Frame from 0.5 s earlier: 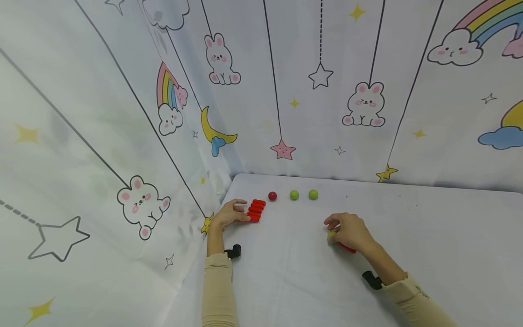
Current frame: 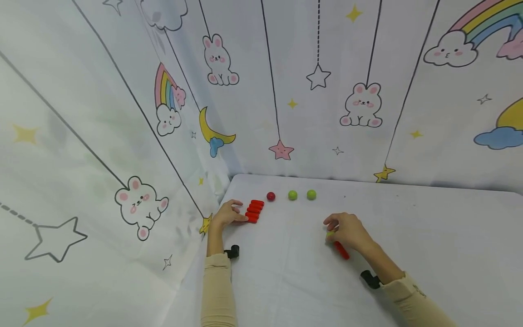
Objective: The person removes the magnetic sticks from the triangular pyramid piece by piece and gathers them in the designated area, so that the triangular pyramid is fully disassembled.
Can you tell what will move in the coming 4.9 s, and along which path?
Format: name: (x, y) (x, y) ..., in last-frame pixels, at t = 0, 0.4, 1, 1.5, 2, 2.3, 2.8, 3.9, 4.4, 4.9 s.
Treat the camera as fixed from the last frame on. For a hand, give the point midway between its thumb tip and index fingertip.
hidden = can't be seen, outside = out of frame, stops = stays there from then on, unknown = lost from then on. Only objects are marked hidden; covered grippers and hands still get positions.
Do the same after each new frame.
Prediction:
red magnetic stick: (342, 251) (339, 252) (325, 251) (322, 245) (318, 240) (319, 236) (318, 238) (320, 236) (298, 227) (281, 224)
left hand: (246, 212) (245, 208) (245, 197) (280, 202) (305, 221) (313, 229) (316, 229) (317, 228) (295, 218) (278, 215)

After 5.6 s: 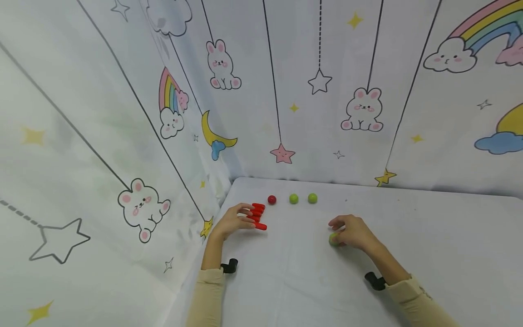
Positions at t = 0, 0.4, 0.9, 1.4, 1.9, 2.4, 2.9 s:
green magnetic ball: (334, 240) (334, 240) (334, 240) (334, 239) (334, 239) (334, 219) (333, 203)
left hand: (256, 217) (248, 217) (246, 219) (244, 220) (245, 212) (257, 211) (264, 213)
right hand: (333, 235) (333, 235) (333, 235) (333, 235) (332, 235) (335, 216) (333, 202)

